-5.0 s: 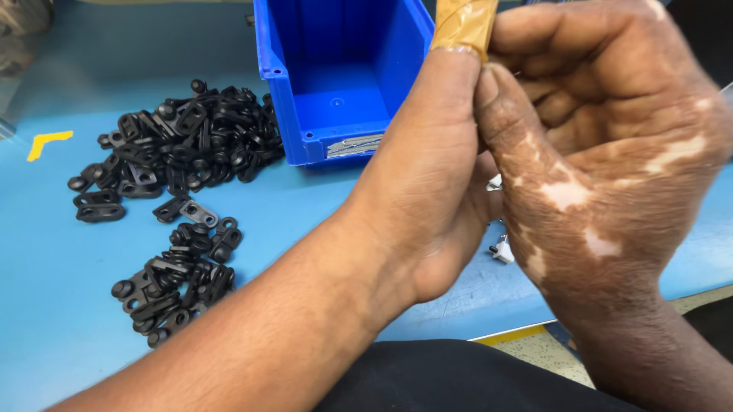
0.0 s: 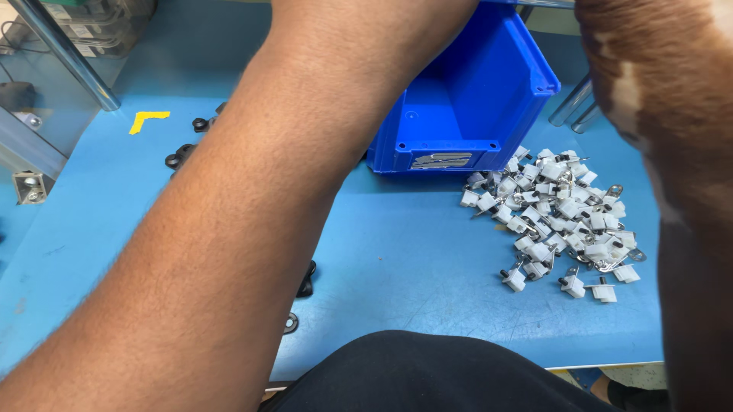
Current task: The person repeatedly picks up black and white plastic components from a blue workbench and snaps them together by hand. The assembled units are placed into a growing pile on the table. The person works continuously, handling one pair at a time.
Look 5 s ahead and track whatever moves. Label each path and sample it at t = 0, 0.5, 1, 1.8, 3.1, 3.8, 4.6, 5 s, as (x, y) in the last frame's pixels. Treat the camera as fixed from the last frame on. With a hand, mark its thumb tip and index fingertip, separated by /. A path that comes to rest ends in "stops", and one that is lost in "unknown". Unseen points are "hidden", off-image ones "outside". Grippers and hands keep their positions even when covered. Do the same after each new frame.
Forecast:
black rubber cover: hidden hidden hidden hidden hidden (393, 235) (461, 199) (499, 122)
white plastic switch: (513, 279) (513, 279) (513, 279) (513, 279) (513, 279) (487, 256) (483, 186) (530, 103)

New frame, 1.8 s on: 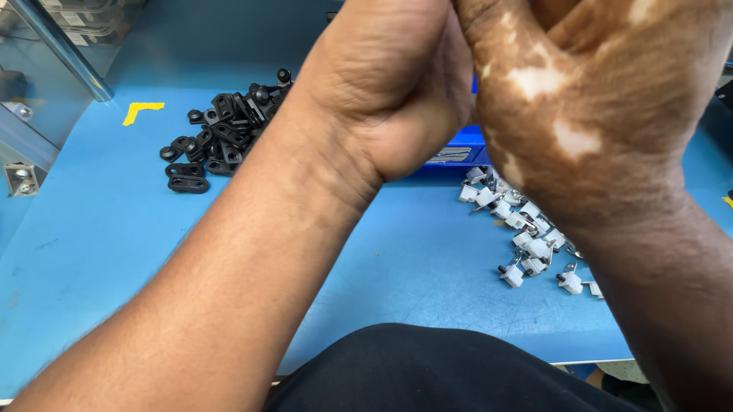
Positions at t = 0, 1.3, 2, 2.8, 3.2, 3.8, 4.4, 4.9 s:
black rubber cover: hidden hidden (390, 228) (463, 190) (509, 111) (516, 129) (526, 103) (513, 109)
white plastic switch: (512, 275) (512, 275) (485, 252) (484, 179) (539, 94) (563, 101) (603, 103) (539, 120)
left hand: outside (295, 268)/(291, 236) (368, 222)/(389, 209) (430, 191)/(446, 181) (495, 142)/(492, 71) (488, 94)/(509, 38) (464, 95)/(463, 65) (460, 89)/(457, 36)

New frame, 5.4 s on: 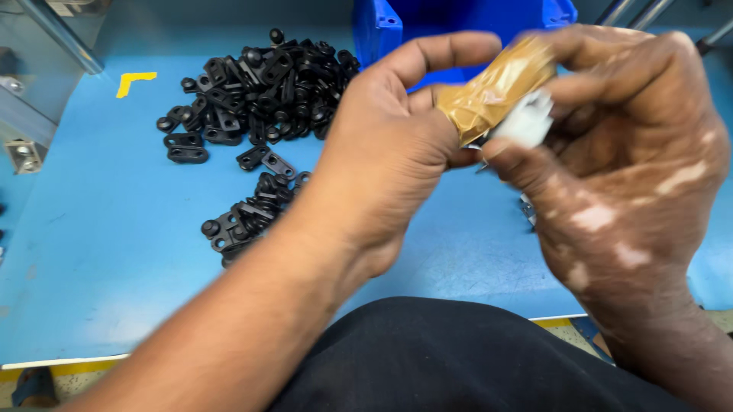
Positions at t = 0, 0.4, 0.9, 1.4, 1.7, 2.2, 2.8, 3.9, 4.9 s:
black rubber cover: (520, 81) (501, 82) (399, 249) (331, 297) stops
white plastic switch: (525, 121) (516, 101) (393, 266) (314, 302) stops
black rubber cover: hidden hidden hidden hidden hidden hidden hidden (218, 246) (263, 114)
white plastic switch: hidden hidden hidden hidden hidden hidden hidden (289, 195) (269, 112)
bunch of white switches: hidden hidden hidden (544, 56) (394, 138) (360, 158) (262, 219) stops
left hand: (485, 97)/(497, 32) (466, 65)/(477, 15) (297, 183)/(275, 108) (189, 205)/(171, 131) (237, 240)/(223, 189) (197, 201)/(155, 149) (188, 170)/(185, 150) (174, 241)/(202, 225) (213, 123)/(272, 134)
right hand: (497, 141)/(564, 94) (453, 121)/(532, 82) (346, 274)/(362, 208) (475, 127)/(538, 67) (390, 178)/(401, 150) (382, 156)/(422, 135) (264, 184)/(283, 149) (274, 238)/(275, 197) (267, 136)/(250, 83)

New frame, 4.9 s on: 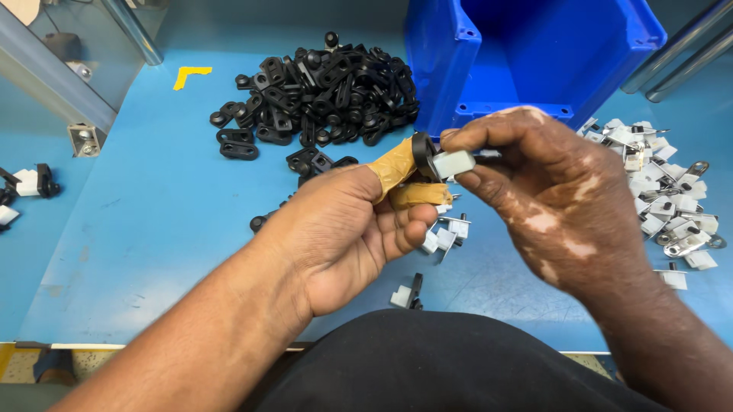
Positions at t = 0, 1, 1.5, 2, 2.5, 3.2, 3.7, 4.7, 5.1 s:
black rubber cover: (425, 157) (477, 141) (475, 145) (464, 161) (493, 144) (520, 125) (440, 292) stops
white plastic switch: (454, 164) (520, 118) (551, 124) (495, 141) (503, 173) (516, 163) (427, 292) stops
white plastic switch: hidden hidden hidden hidden hidden hidden hidden (479, 172) (443, 173)
white plastic switch: hidden hidden hidden hidden hidden hidden hidden (456, 223) (447, 259)
left hand: (400, 164)/(430, 171) (460, 110)/(493, 40) (447, 118)/(443, 81) (455, 113)/(449, 54) (459, 141)/(469, 89) (447, 176)/(448, 112) (357, 246)/(358, 226) (363, 205)/(385, 175) (375, 205)/(397, 180)
right hand: (463, 183)/(459, 150) (491, 146)/(547, 103) (499, 141)/(530, 126) (489, 169)/(509, 128) (462, 216)/(528, 150) (486, 216)/(537, 174) (438, 279)/(437, 253) (482, 166)/(489, 152) (451, 181)/(447, 158)

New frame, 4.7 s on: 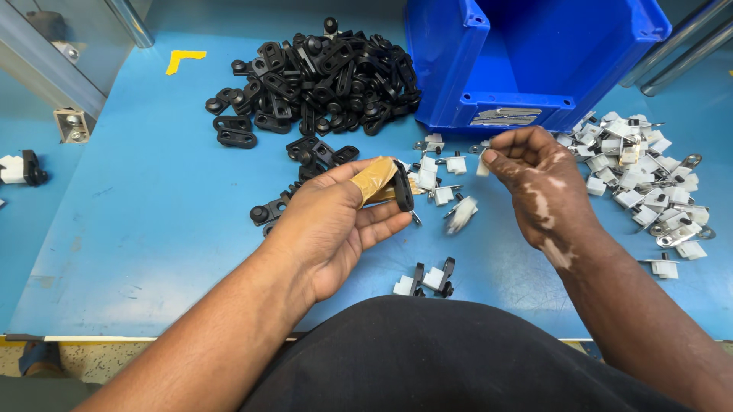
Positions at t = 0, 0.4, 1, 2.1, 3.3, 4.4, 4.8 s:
black rubber cover: (402, 187) (411, 194) (429, 153) (482, 147) hidden (525, 178) (405, 266)
white plastic switch: (484, 162) (451, 164) (474, 168) (515, 137) (589, 142) (537, 218) (390, 269)
white plastic switch: (462, 214) (457, 243) stops
left hand: (370, 195)/(392, 164) (383, 195)/(405, 169) (392, 178)/(426, 166) (455, 144)/(476, 69) (481, 95)/(481, 45) (472, 159)/(488, 93) (360, 198)/(351, 180)
right hand: (488, 156)/(495, 143) (460, 171)/(455, 148) (475, 178)/(482, 147) (506, 146)/(535, 99) (534, 114)/(561, 109) (492, 221)/(574, 168) (384, 270)/(396, 239)

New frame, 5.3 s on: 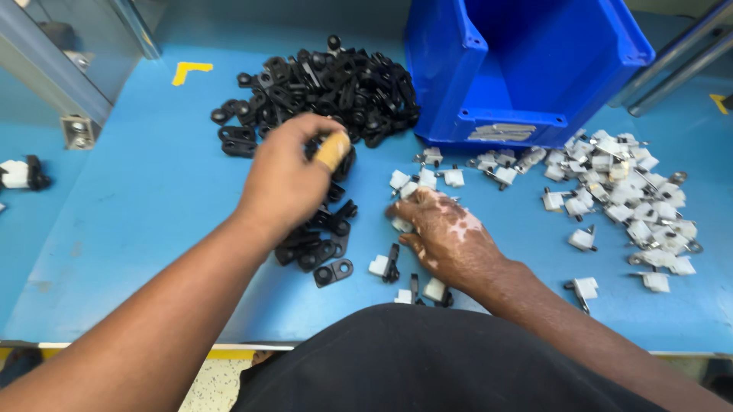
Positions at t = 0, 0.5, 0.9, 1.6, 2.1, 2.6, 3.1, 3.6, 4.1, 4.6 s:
black rubber cover: (316, 147) (408, 160) (424, 167) (452, 100) (466, 137) (515, 99) (525, 71) (524, 94) (522, 116) (409, 251)
white plastic switch: (402, 222) (443, 157) (459, 130) (488, 89) (513, 88) (588, 83) (601, 88) (488, 165) (516, 153) (408, 267)
left hand: (344, 149)/(343, 133) (389, 151)/(406, 147) (409, 155)/(426, 128) (456, 134)/(461, 78) (462, 103)/(483, 42) (479, 98)/(493, 41) (466, 80)/(472, 52) (538, 58)/outside (453, 160)/(452, 109) (341, 235)/(347, 219)
right hand: (402, 234)/(394, 210) (434, 174)/(440, 147) (456, 153)/(469, 117) (483, 110)/(488, 81) (484, 117)/(547, 73) (536, 112)/(585, 73) (550, 94)/(553, 83) (473, 184)/(540, 130) (474, 189)/(542, 153) (417, 265)/(412, 238)

